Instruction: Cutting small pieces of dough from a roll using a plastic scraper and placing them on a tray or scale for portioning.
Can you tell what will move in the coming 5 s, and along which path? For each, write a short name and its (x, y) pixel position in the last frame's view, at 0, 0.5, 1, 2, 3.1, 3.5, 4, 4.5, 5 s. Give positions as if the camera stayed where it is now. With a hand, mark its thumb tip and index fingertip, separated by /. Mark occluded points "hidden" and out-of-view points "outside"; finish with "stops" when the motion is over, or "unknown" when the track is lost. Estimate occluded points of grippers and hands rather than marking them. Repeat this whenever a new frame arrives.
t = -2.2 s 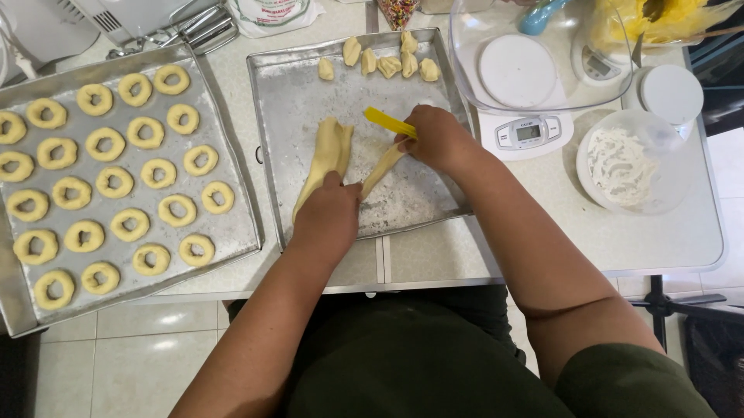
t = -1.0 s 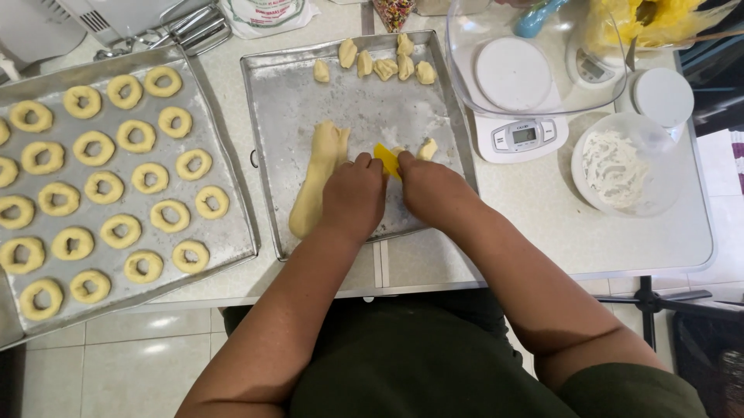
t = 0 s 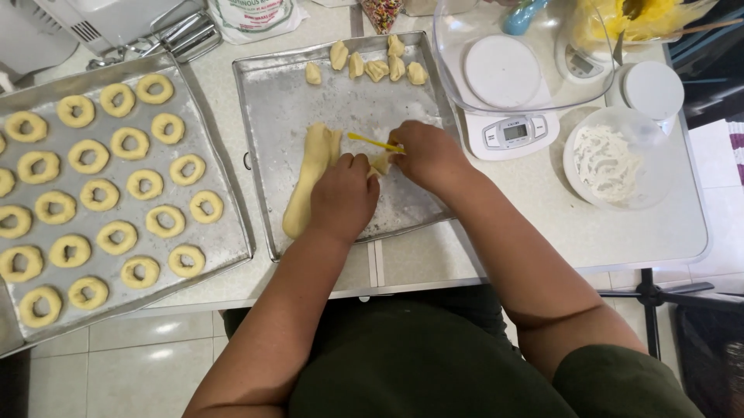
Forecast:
yellow plastic scraper: (377, 143) (530, 27) (619, 20) (387, 129) (381, 138) (388, 128) (389, 149) (372, 174) (378, 179)
thin dough strip: (377, 166) (373, 172) (375, 167) (381, 171) (383, 160) (382, 163) (369, 174) (368, 181) (365, 181)
small dough piece: (441, 116) (503, 67) (494, 63) stops
left hand: (371, 179)/(364, 177) (372, 177)/(364, 174) (374, 171)/(367, 171) (385, 176)/(374, 164) (382, 165)/(376, 154) (381, 169)/(377, 161) (367, 190)/(356, 170) (369, 186)/(360, 185) (365, 186)/(356, 184)
right hand: (396, 157)/(392, 139) (521, 62)/(530, 45) (600, 19)/(599, 8) (407, 143)/(397, 128) (400, 149)/(392, 134) (401, 135)/(397, 119) (409, 166)/(411, 160) (401, 196)/(399, 201) (409, 197)/(399, 196)

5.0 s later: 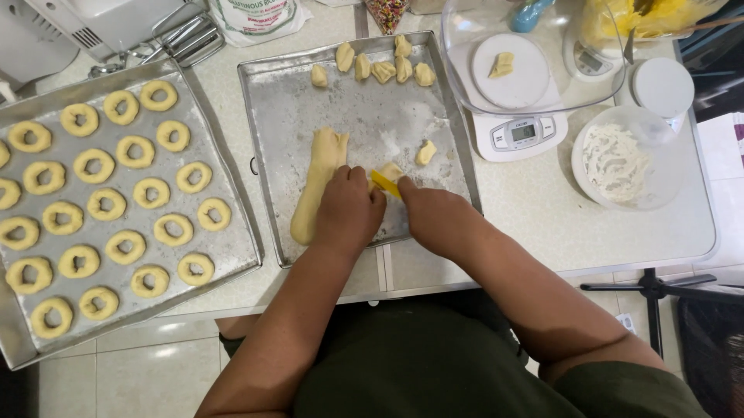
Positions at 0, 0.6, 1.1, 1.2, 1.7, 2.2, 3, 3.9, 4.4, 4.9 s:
yellow plastic scraper: (386, 185) (414, 154) (403, 167) (402, 167) (386, 163) (428, 130) (501, 22) (427, 158) (412, 173) (404, 166)
thin dough strip: (372, 186) (371, 166) (386, 161) (387, 159) (380, 157) (373, 156) hidden (389, 191) stops
small dough piece: (501, 65) (501, 65) (501, 65) (501, 65) (501, 65) (501, 65) (503, 64) (395, 158) (398, 181) (387, 174)
left hand: (373, 191)/(363, 189) (368, 172)/(370, 166) (385, 164)/(389, 147) (389, 163)/(392, 147) (390, 157)/(394, 147) (372, 157)/(380, 143) (398, 179)/(403, 166) (393, 152)/(390, 134) (398, 164)/(398, 145) (390, 171)/(396, 155)
right hand: (418, 203)/(408, 201) (426, 179)/(425, 157) (419, 186)/(408, 156) (423, 186)/(409, 155) (415, 186)/(400, 153) (426, 153)/(433, 105) (506, 68)/(513, 56) (436, 171)/(422, 140) (430, 190)/(409, 154) (427, 182)/(405, 149)

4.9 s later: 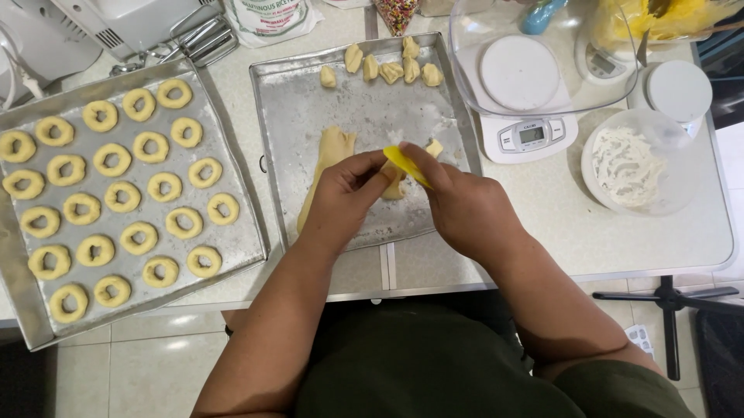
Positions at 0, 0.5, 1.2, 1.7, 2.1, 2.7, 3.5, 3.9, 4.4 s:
yellow plastic scraper: (407, 165) (400, 193) (452, 144) (409, 116) (425, 109) (441, 103) (540, 20) outside outside
small dough piece: (392, 173) (350, 156) (319, 88) (311, 93) stops
small dough piece: (406, 158) (406, 158) (406, 158) (399, 144) (399, 138) (403, 139) (517, 71) stops
left hand: (394, 169)/(399, 154) (339, 147)/(352, 129) (289, 85)/(273, 63) (380, 138)/(374, 115) (396, 138)/(395, 124) (395, 146)/(391, 130) (380, 140)/(384, 128) stops
right hand: (429, 181)/(408, 148) (408, 202)/(401, 193) (451, 157)/(445, 154) (407, 146)/(405, 129) (400, 148)/(408, 128) (412, 149)/(414, 124) (528, 65)/(536, 60) outside outside

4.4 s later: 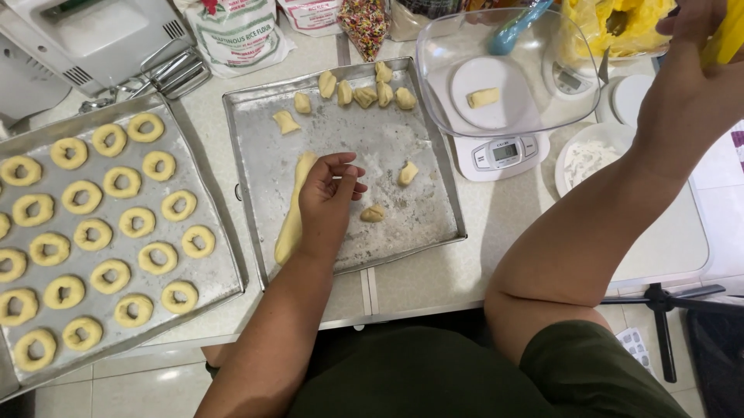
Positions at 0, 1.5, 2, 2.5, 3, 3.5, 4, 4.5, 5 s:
yellow plastic scraper: (728, 35) (573, 32) (490, 71) (454, 95) (383, 153) (353, 168) (348, 168) (344, 167) (366, 158)
small dough piece: (482, 98) (482, 98) (481, 99) (424, 119) (357, 172) (343, 168) (339, 176) (336, 174) (333, 171)
left hand: (351, 170)/(354, 159) (353, 170)/(358, 160) (352, 170)/(356, 161) (360, 171)/(362, 155) (361, 166)/(362, 152) (348, 162)/(348, 148) (346, 165)/(348, 152) (352, 168)/(352, 155) (321, 163)/(335, 148)
right hand: (700, 2)/(680, 26) (560, 44)/(554, 59) (500, 100)/(497, 84) (445, 116)/(436, 107) (379, 163)/(377, 139) (368, 176)/(353, 150) (362, 180)/(347, 149) (357, 178)/(350, 152) (382, 161)/(377, 157)

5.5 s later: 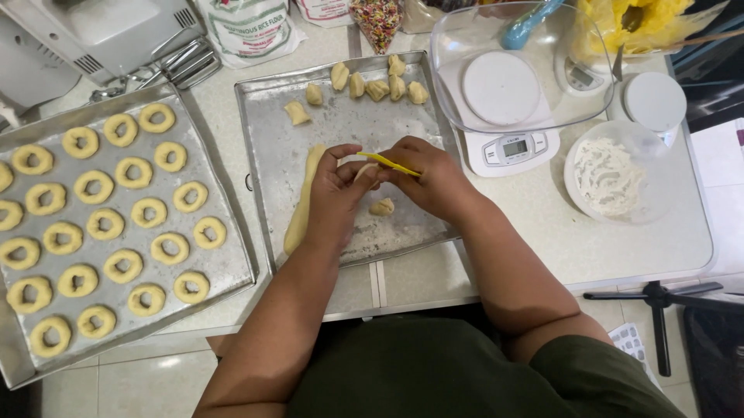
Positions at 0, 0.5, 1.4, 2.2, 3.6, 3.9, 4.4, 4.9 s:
yellow plastic scraper: (388, 163) (527, 47) (721, 28) (681, 24) (340, 82) (327, 64) (389, 156) (424, 114)
small dough piece: (416, 167) (416, 167) (416, 167) (416, 167) (416, 167) (416, 167) (410, 170) (411, 150)
small dough piece: (367, 172) (490, 83) (503, 82) (503, 82) (357, 102) (296, 94) (268, 95) (268, 95)
left hand: (374, 170)/(359, 146) (378, 170)/(370, 150) (373, 171)/(373, 157) (375, 171)/(375, 158) (358, 173)/(370, 161) (353, 174)/(366, 161) (344, 172)/(347, 164) (349, 174)/(354, 162)
right hand: (382, 173)/(376, 159) (501, 81)/(508, 75) (682, 13)/(679, 5) (646, 15)/(625, 18) (367, 96)/(381, 104) (337, 75)/(342, 81) (412, 183)/(412, 163) (418, 163)/(421, 143)

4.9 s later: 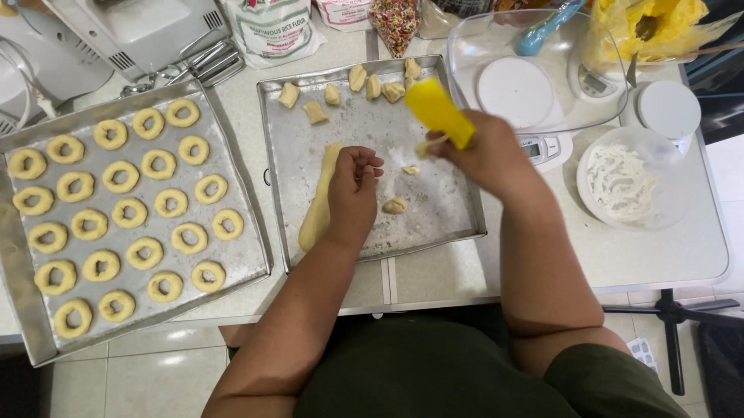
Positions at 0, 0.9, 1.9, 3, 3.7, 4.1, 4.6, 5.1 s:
yellow plastic scraper: (441, 113) (615, 29) (668, 31) (610, 33) (388, 141) (566, 33) (536, 50) (657, 38)
small dough piece: (427, 147) (520, 95) stops
tiny dough scrap: (410, 170) (410, 170) (410, 170) (413, 169) hidden hidden (533, 86) (537, 78)
left hand: (365, 171)/(370, 159) (376, 167)/(380, 159) (377, 166)/(382, 161) (409, 193)/(417, 178) (403, 181)/(398, 147) (390, 174)/(392, 149) (396, 175)/(401, 159) (395, 177)/(401, 162)
right hand: (434, 160)/(437, 140) (591, 48)/(596, 57) (637, 31)/(628, 36) (586, 31)/(580, 40) (408, 149)/(393, 139) (549, 68)/(556, 55) (535, 71)/(543, 82) (642, 41)/(660, 85)

